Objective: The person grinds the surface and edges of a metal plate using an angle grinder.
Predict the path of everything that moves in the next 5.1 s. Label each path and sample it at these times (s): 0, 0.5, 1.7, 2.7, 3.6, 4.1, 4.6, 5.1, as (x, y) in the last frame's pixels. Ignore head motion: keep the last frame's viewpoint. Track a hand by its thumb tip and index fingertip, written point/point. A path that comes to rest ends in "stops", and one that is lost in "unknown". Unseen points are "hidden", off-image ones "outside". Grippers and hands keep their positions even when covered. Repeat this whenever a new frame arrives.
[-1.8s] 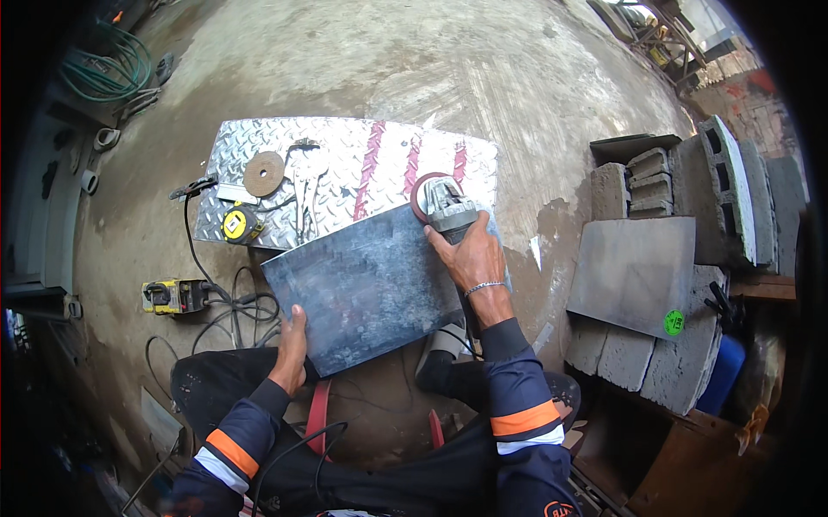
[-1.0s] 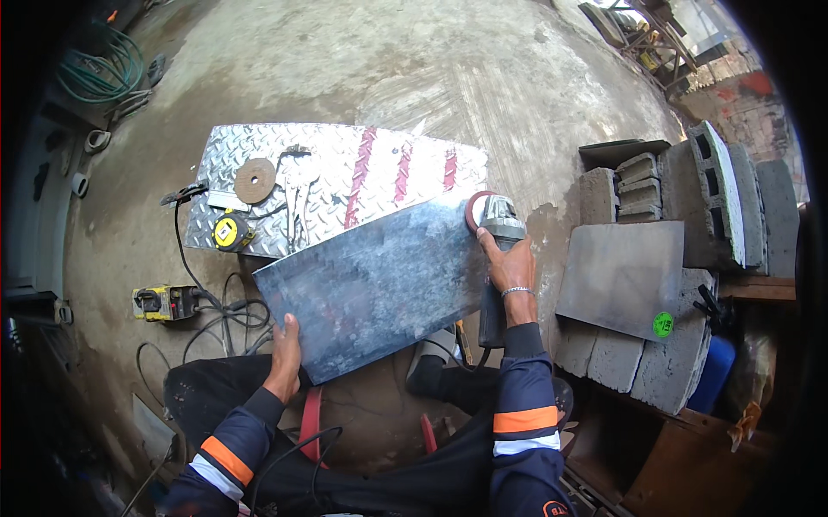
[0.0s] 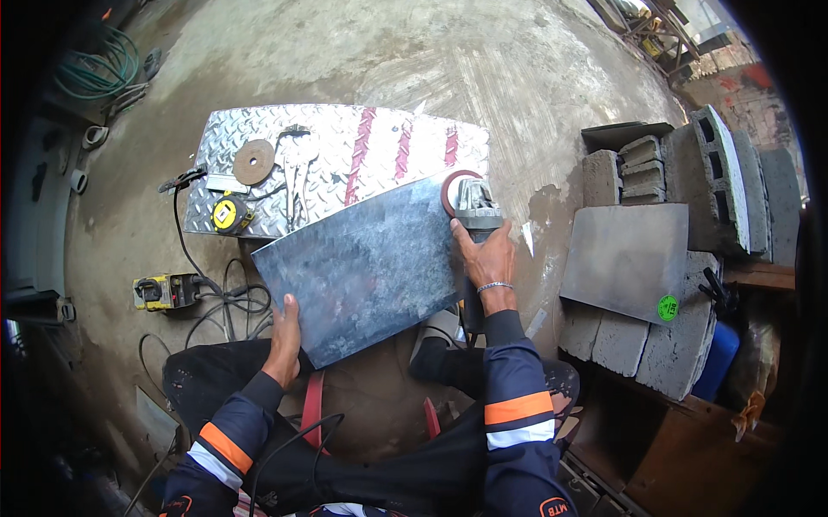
angle grinder with red disc: (479, 222) (468, 220) (489, 205) (461, 222) (462, 215) (461, 209) (433, 215) (397, 247)
left hand: (288, 295)/(288, 298) (276, 292)/(278, 295) (275, 288)/(279, 289) (272, 278)/(274, 279) (280, 281)/(283, 278) (287, 278)/(287, 285) (288, 277)/(292, 287) (282, 278)/(295, 287)
right hand: (459, 223)/(502, 227) (446, 223)/(488, 223) (464, 203)/(503, 208) (439, 229)/(481, 221) (439, 221)/(485, 219) (431, 216)/(478, 213) (404, 226)/(457, 215) (371, 266)/(426, 241)

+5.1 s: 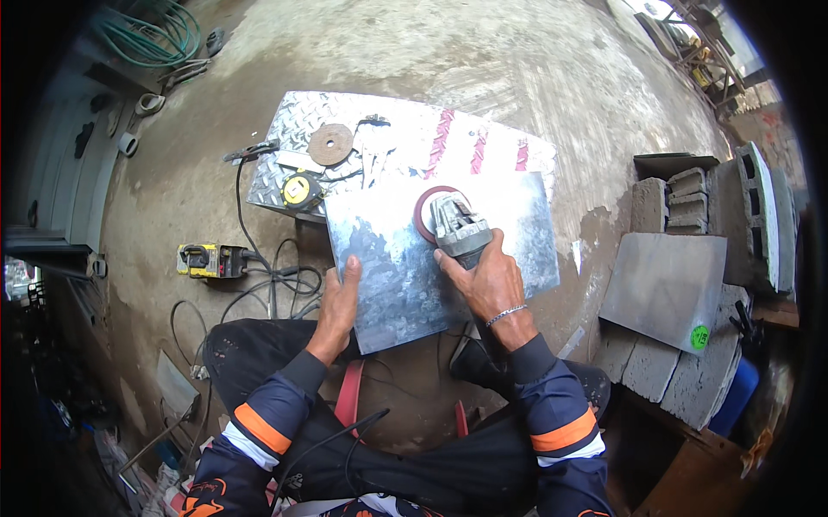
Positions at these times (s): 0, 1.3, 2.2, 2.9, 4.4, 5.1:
rectangular steel plate: (440, 255) (441, 256) (442, 252) (433, 252) (430, 254) (423, 255)
angle grinder with red disc: (467, 243) (461, 230) (496, 234) (546, 235) (526, 220) (529, 225)
left hand: (349, 259)/(354, 271) (355, 258)/(360, 272) (349, 253)/(360, 267) (339, 247)/(354, 259) (338, 249)/(347, 252) (334, 249)/(345, 254)
right hand: (441, 258)/(493, 242) (431, 247)/(484, 231) (470, 244)/(520, 236) (523, 237)/(562, 244) (503, 225)/(543, 232) (507, 228)/(546, 234)

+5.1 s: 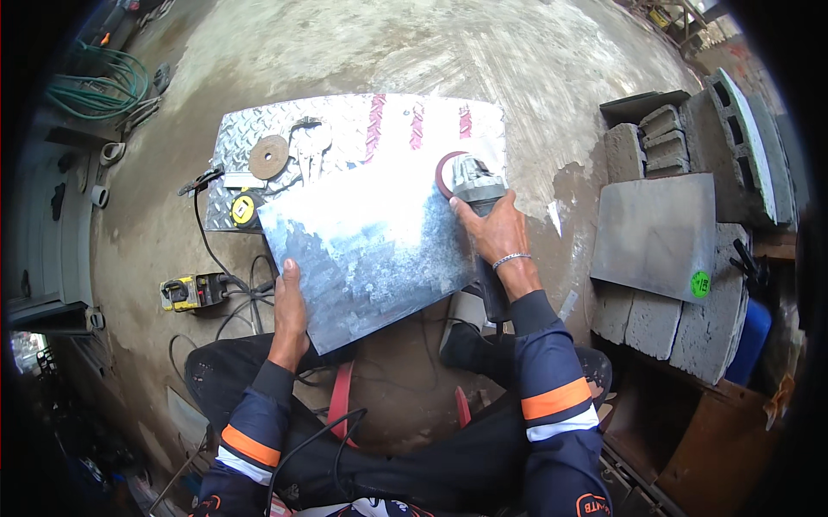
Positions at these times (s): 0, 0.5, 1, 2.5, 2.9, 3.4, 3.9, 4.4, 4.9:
rectangular steel plate: (378, 249) (382, 233) (354, 230) (359, 230) (355, 230) (352, 228) (356, 226) stops
angle grinder with red disc: (481, 196) (507, 208) (499, 213) (418, 227) (453, 213) (382, 244) (377, 255) (462, 222) (448, 225)
left hand: (284, 262)/(302, 263) (263, 242)/(296, 237) (227, 242)/(253, 230) (232, 239)/(261, 228) (232, 238)/(263, 227) (235, 240)/(263, 228) (234, 236)/(265, 225) (228, 229)/(256, 220) (225, 228)/(254, 218)
right hand: (456, 204)/(504, 202) (480, 214)/(513, 208) (471, 216)/(502, 213) (387, 242)/(450, 223) (419, 225)/(473, 219) (349, 266)/(414, 234) (348, 282)/(412, 241) (435, 234)/(486, 227) (420, 238)/(475, 228)

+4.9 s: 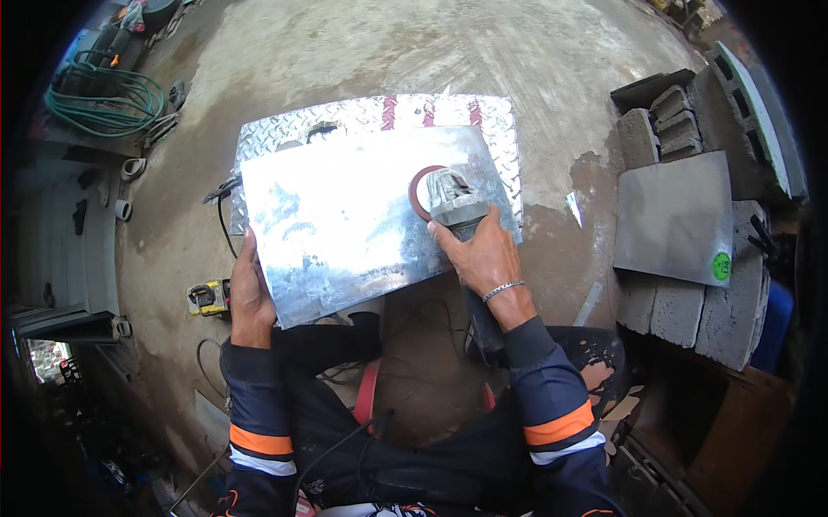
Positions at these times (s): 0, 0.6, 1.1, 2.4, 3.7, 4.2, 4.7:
angle grinder with red disc: (462, 216) (468, 194) (448, 219) (404, 263) (399, 249) (375, 279) (362, 313)
left hand: (247, 230)/(274, 220) (247, 232)/(274, 222) (246, 232)/(273, 221) (259, 225)/(285, 216) (267, 223)/(293, 215) stops
right hand: (435, 229)/(489, 218) (442, 206)/(494, 202) (421, 236)/(473, 221) (380, 286)/(440, 254) (371, 272)/(433, 240) (348, 307)/(406, 261) (340, 344)/(393, 292)

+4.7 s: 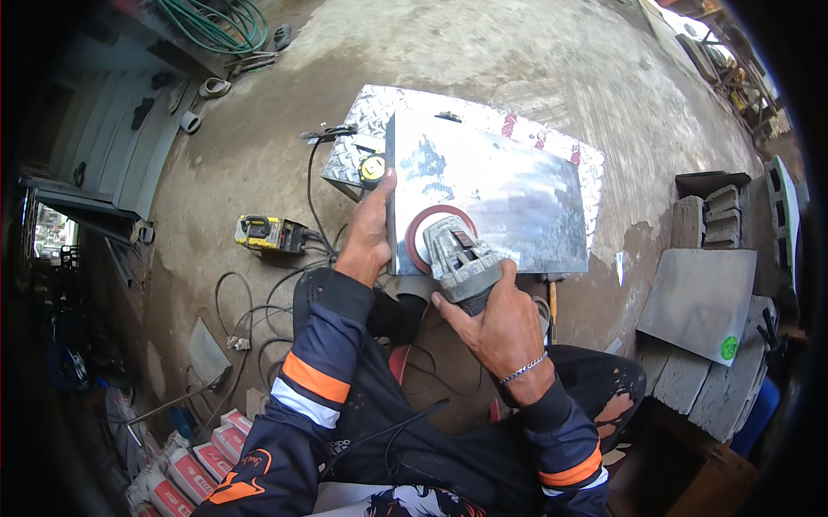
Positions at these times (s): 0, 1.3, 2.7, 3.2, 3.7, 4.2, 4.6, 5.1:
angle grinder with red disc: (471, 280) (542, 288) (567, 277) (568, 277) (573, 268) (572, 263) (534, 257) (578, 262)
left hand: (392, 173)/(409, 176) (389, 167)/(405, 173) (379, 162)/(396, 167) stops
right hand: (443, 302)/(501, 272) (517, 296)/(559, 289) (549, 277)/(584, 283) (549, 281)/(585, 286) (554, 271)/(589, 280) (553, 264)/(586, 273) (510, 265)/(555, 262) (560, 263)/(593, 274)

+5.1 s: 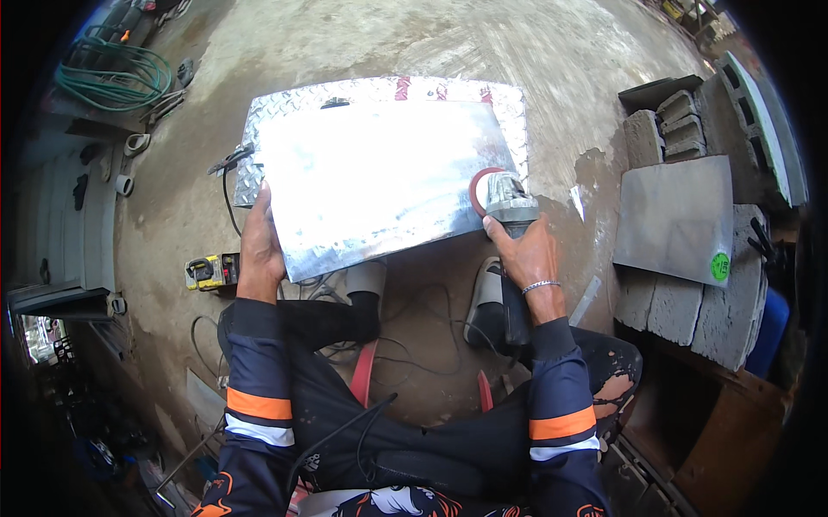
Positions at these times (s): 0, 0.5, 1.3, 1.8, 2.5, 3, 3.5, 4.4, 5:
rectangular steel plate: (391, 182) (390, 179) (394, 180) (393, 179) (395, 177) (400, 181) (427, 185) (443, 189) (443, 191)
angle grinder with red disc: (514, 215) (508, 213) (528, 206) (526, 199) (551, 228) (565, 228) (619, 193) (571, 239) (574, 238)
left hand: (266, 183)/(293, 181) (264, 182)/(289, 178) (267, 180)/(292, 177) (266, 181)/(292, 179) (267, 181)/(295, 178) (284, 200)/(309, 197) (334, 219)/(359, 222) (350, 243)/(366, 235) (346, 245)/(364, 238)
right hand: (490, 223)/(537, 222) (486, 220)/(531, 220) (507, 213)/(549, 220) (501, 207)/(545, 210) (529, 231)/(565, 238) (543, 228)/(573, 237) (601, 195)/(625, 199) (557, 253)/(578, 233) (560, 253)/(581, 229)

